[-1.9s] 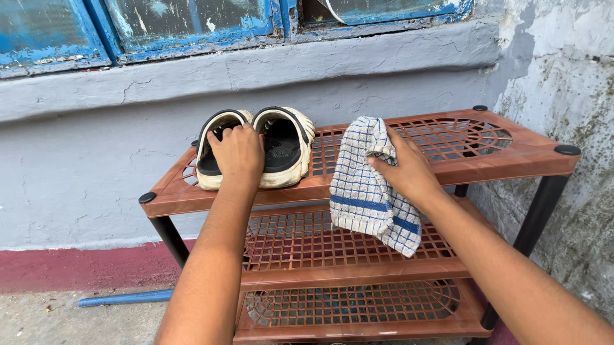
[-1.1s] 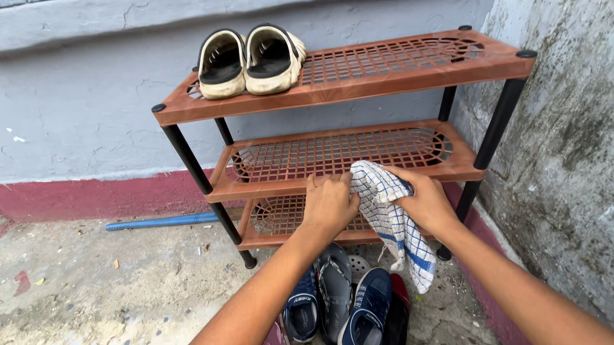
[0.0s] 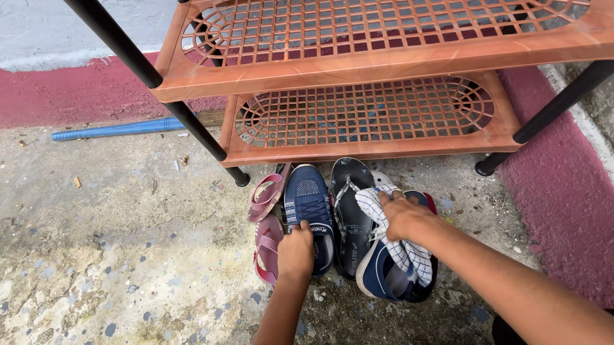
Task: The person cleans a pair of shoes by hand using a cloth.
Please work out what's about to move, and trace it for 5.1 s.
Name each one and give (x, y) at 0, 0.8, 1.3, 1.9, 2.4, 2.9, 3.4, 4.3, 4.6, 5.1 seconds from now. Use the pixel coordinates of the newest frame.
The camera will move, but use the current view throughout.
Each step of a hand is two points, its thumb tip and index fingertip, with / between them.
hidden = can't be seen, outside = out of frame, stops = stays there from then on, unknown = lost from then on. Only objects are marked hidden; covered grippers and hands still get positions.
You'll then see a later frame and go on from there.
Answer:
navy blue lace-up sneaker: (309, 216) (316, 226) (316, 234) (320, 275) (310, 293) (326, 271) (325, 249) (320, 237) (317, 236) (315, 236)
left hand: (302, 239)/(303, 232) (306, 250)/(305, 257) (310, 232)/(316, 237) (319, 222)/(310, 225) (316, 207)/(318, 219) (281, 184)/(308, 190) (297, 209)/(311, 229) (278, 241)/(264, 235) (303, 248)/(298, 234) (292, 244)/(294, 241)
right hand: (395, 239)/(382, 190) (347, 233)/(331, 224) (335, 252)/(338, 226) (323, 203)/(325, 215) (326, 225)/(314, 205) (314, 237)/(312, 237) (324, 236)/(315, 231) (350, 228)/(356, 187) (343, 259)/(332, 236) (354, 241)/(345, 239)

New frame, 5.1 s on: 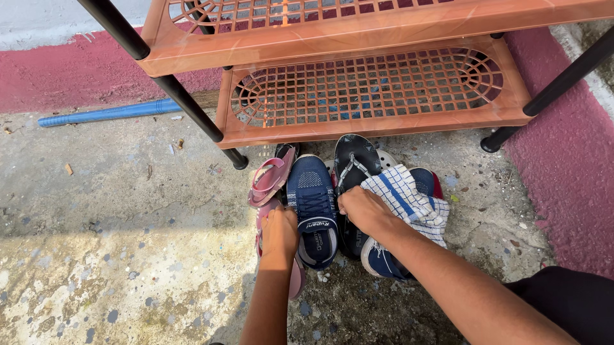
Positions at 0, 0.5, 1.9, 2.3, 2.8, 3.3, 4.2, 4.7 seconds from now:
left hand: (288, 219)/(290, 215) (292, 199)/(301, 204) (305, 208)/(296, 203) (303, 214)/(294, 204) (306, 217)/(296, 205) (303, 211)/(298, 208) (279, 232)/(271, 219) (276, 236)/(270, 219)
right hand: (353, 213)/(344, 210) (325, 187)/(314, 201) (311, 207)/(309, 202) (311, 207)/(306, 203) (330, 214)/(322, 211) (316, 216)/(317, 216) (344, 220)/(340, 221) (344, 219)/(342, 220)

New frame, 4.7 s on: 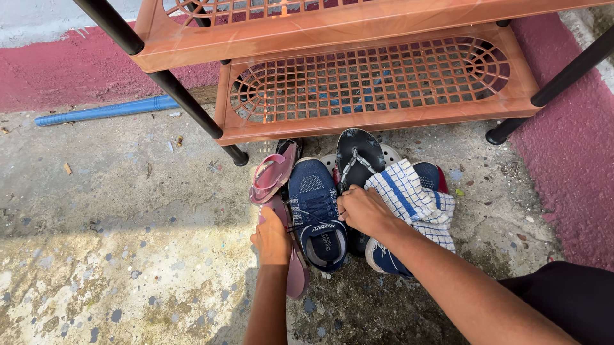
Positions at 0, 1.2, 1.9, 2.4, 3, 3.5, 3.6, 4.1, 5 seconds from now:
left hand: (279, 233)/(272, 216) (311, 220)/(313, 213) (317, 224)/(316, 220) (317, 221)/(315, 219) (300, 214)/(295, 206) (289, 227)/(290, 227) (287, 227)/(290, 226) (307, 216)/(309, 216) (315, 213)/(308, 205)
right hand: (348, 216)/(346, 217) (322, 228)/(329, 223) (328, 227)/(332, 222) (335, 238)/(340, 233) (340, 229)/(341, 224) (360, 217)/(355, 221) (360, 218)/(354, 220) (320, 206)/(321, 209) (320, 213)/(317, 208)

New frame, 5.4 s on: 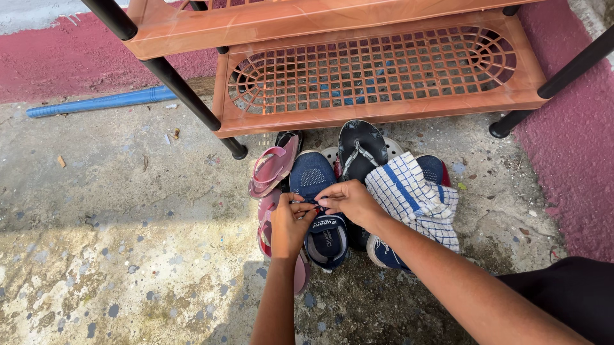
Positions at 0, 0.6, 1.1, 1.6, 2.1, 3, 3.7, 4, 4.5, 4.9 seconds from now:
white and blue checked cloth: (411, 196) (411, 196) (411, 196) (411, 196) (406, 202) (431, 212) (484, 265) stops
navy blue lace-up sneaker: (318, 207) (318, 208) (318, 206) (319, 206) (316, 201) (329, 197) (382, 200) (394, 191) (404, 190) (405, 192)
left hand: (315, 211)/(302, 199) (313, 208)/(304, 198) (298, 205)/(271, 207) (295, 202)/(291, 210) (306, 216)/(321, 215) (329, 206)/(322, 206) (377, 196)/(353, 168) (405, 185)/(388, 178) (427, 170)/(414, 190) (428, 178)/(419, 200)
right hand: (321, 203)/(316, 200) (329, 210)/(324, 204) (338, 217)/(338, 215) (363, 198)/(361, 171) (391, 242)/(379, 191) (424, 215)/(407, 174) (398, 175)/(394, 175) (415, 153)/(408, 156) (426, 147)/(427, 152) (432, 145)/(435, 152)

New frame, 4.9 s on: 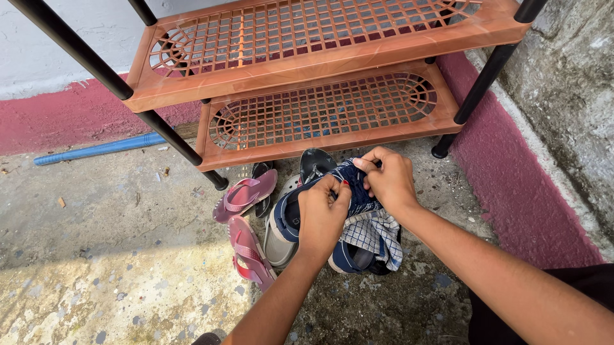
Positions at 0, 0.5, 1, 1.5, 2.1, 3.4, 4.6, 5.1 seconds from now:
white and blue checked cloth: (372, 235) (372, 235) (367, 216) (366, 230) (398, 128) (372, 99) (394, 122) (358, 115)
navy blue lace-up sneaker: (336, 197) (330, 204) (300, 221) (313, 202) (338, 149) (334, 140) (335, 140) (330, 165)
left hand: (346, 184)/(342, 200) (318, 183)/(296, 191) (299, 221)/(248, 223) (307, 208)/(299, 205) (304, 147)/(323, 137) (315, 138)/(349, 124) (301, 144)/(336, 128) (311, 141)/(348, 129)
right hand: (355, 161)/(360, 167) (348, 156)/(346, 157) (360, 240)/(357, 192) (361, 230)/(362, 211) (417, 128)/(419, 94) (345, 121)/(408, 59) (412, 86)/(426, 55) (387, 100)/(367, 95)

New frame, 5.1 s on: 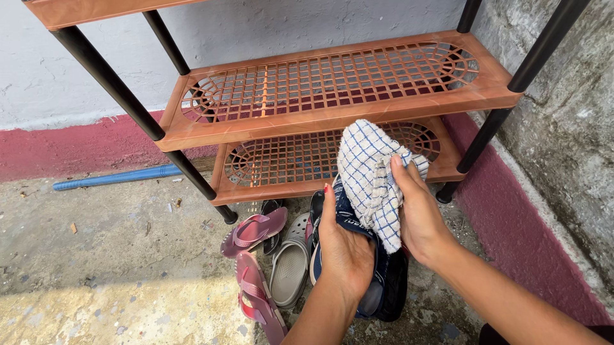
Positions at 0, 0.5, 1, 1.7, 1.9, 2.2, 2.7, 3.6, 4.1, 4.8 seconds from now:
white and blue checked cloth: (374, 177) (360, 188) (374, 198) (351, 224) (367, 206) (393, 183) (414, 173) (378, 198) (408, 171) (374, 200)
navy blue lace-up sneaker: (343, 213) (322, 202) (329, 202) (323, 236) (326, 227) (335, 220) (343, 214) (329, 210) (363, 203) (352, 189)
left hand: (328, 191)/(361, 179) (349, 204)/(349, 199) (359, 209)/(357, 199) (371, 221)/(374, 212) (367, 231)/(368, 214) (362, 236)/(369, 218) (360, 238)/(368, 219) (375, 217)/(373, 200) (339, 187)/(377, 185) (285, 194)/(359, 178)
right hand: (398, 159)/(379, 152) (411, 176)/(417, 158) (371, 183)/(374, 181) (351, 233)/(364, 208) (368, 221)/(366, 182) (398, 195)/(394, 156) (428, 190)/(416, 153) (403, 222)/(371, 176) (426, 195)/(398, 151) (403, 230)/(370, 179)

